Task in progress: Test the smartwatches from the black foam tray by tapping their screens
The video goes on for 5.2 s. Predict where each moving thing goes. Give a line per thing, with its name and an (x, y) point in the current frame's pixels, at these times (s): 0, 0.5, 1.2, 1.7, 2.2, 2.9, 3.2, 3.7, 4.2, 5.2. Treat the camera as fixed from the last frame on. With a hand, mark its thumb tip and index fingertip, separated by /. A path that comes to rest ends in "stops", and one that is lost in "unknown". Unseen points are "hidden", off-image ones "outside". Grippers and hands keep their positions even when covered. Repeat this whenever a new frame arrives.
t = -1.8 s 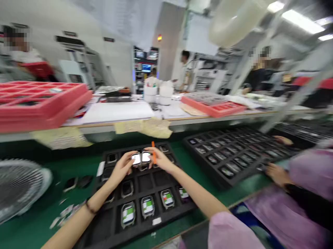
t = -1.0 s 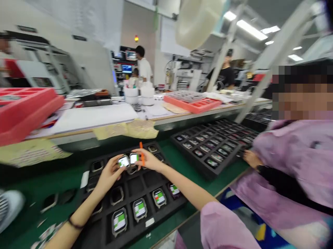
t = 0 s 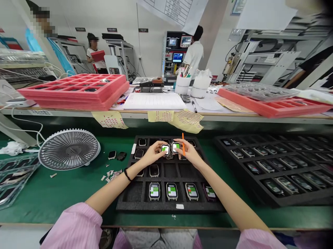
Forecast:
left hand: (168, 152)/(167, 145) (167, 147)/(164, 147) (166, 147)/(166, 143) (166, 148)/(166, 143) (165, 146)/(166, 147) (165, 148)/(164, 144) (165, 146)/(163, 147) (167, 152)/(164, 143) (165, 145)/(163, 148) (165, 149)/(166, 140)
right hand: (174, 150)/(173, 140) (175, 148)/(175, 142) (177, 144)/(176, 141) (175, 147)/(174, 141) (177, 145)/(174, 143) (176, 147)/(173, 141) (177, 145)/(176, 144) (174, 152)/(175, 142) (177, 144)/(176, 145) (177, 146)/(174, 140)

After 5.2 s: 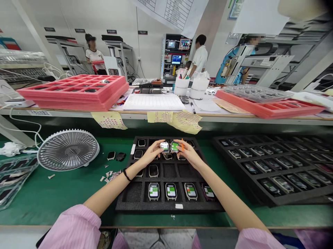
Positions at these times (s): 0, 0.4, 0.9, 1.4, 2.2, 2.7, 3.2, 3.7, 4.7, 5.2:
silver smartwatch: (164, 146) (164, 147) (164, 146) (163, 147) (162, 147) (163, 147) (162, 147) (163, 146) (165, 156) (165, 160)
silver smartwatch: (174, 147) (178, 147) (177, 146) (177, 146) (176, 147) (176, 147) (176, 147) (177, 146) (172, 156) (173, 158)
orange stick tool: (183, 146) (184, 144) (184, 144) (184, 144) (182, 144) (182, 144) (182, 145) (183, 145) (179, 152) (182, 151)
left hand: (164, 149)/(165, 141) (165, 149)/(165, 141) (166, 151)/(165, 141) (167, 154)/(164, 141) (166, 154)/(163, 143) (166, 154)/(163, 143) (166, 154)/(163, 143) (167, 153)/(163, 142) (170, 162)/(171, 150) (170, 168)/(171, 154)
right hand: (176, 146)/(173, 141) (176, 146)/(175, 140) (177, 144)/(174, 140) (175, 147)/(174, 141) (172, 152)/(172, 141) (173, 151)/(173, 141) (173, 149)/(173, 141) (175, 146)/(173, 140) (171, 155)/(165, 146) unknown

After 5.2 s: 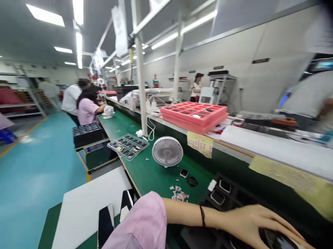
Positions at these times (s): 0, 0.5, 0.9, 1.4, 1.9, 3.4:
silver smartwatch: (277, 240) (284, 248) (274, 222) (275, 219) (278, 223) (272, 223)
silver smartwatch: outside outside (294, 235) (292, 230) (295, 234) (296, 236)
left hand: outside/(299, 244) outside (291, 244)/(297, 225) (287, 238)/(293, 220) (291, 244)/(296, 223) outside/(300, 228)

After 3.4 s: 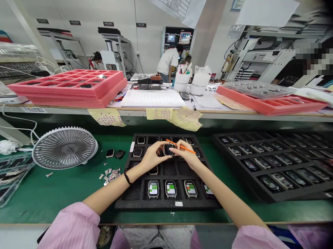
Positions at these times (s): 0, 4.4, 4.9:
silver smartwatch: (161, 151) (169, 169) (169, 169)
orange stick tool: (181, 147) (185, 195) (180, 188)
left hand: (170, 156)/(169, 144) (156, 248)/(150, 226) (166, 203)/(152, 186)
right hand: (171, 150)/(179, 150) (179, 197)/(176, 190) unknown

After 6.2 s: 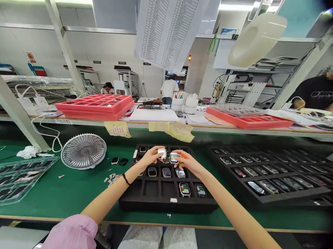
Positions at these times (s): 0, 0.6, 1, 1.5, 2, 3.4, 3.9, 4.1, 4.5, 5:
orange stick tool: (182, 155) (177, 146) (177, 146) stops
silver smartwatch: (174, 157) (171, 149) (171, 150) (172, 149) (173, 150) (173, 149) (172, 150) (172, 149) (174, 150) (175, 151)
left hand: (165, 153)/(165, 148) (163, 145)/(164, 143) (165, 147)/(165, 144) (164, 147)/(165, 144) (163, 145)/(165, 145) (163, 146)/(165, 145) (163, 147)/(165, 145) (165, 151)/(164, 143) (163, 147)/(165, 146) (164, 148)/(165, 146)
right hand: (174, 158)/(172, 153) (172, 146)/(170, 145) (172, 147)/(170, 145) (173, 146)/(171, 145) (174, 145)/(172, 146) (173, 148)/(172, 146) (173, 147)/(171, 145) (172, 150)/(171, 144) (173, 147)/(172, 147) (173, 146)/(173, 147)

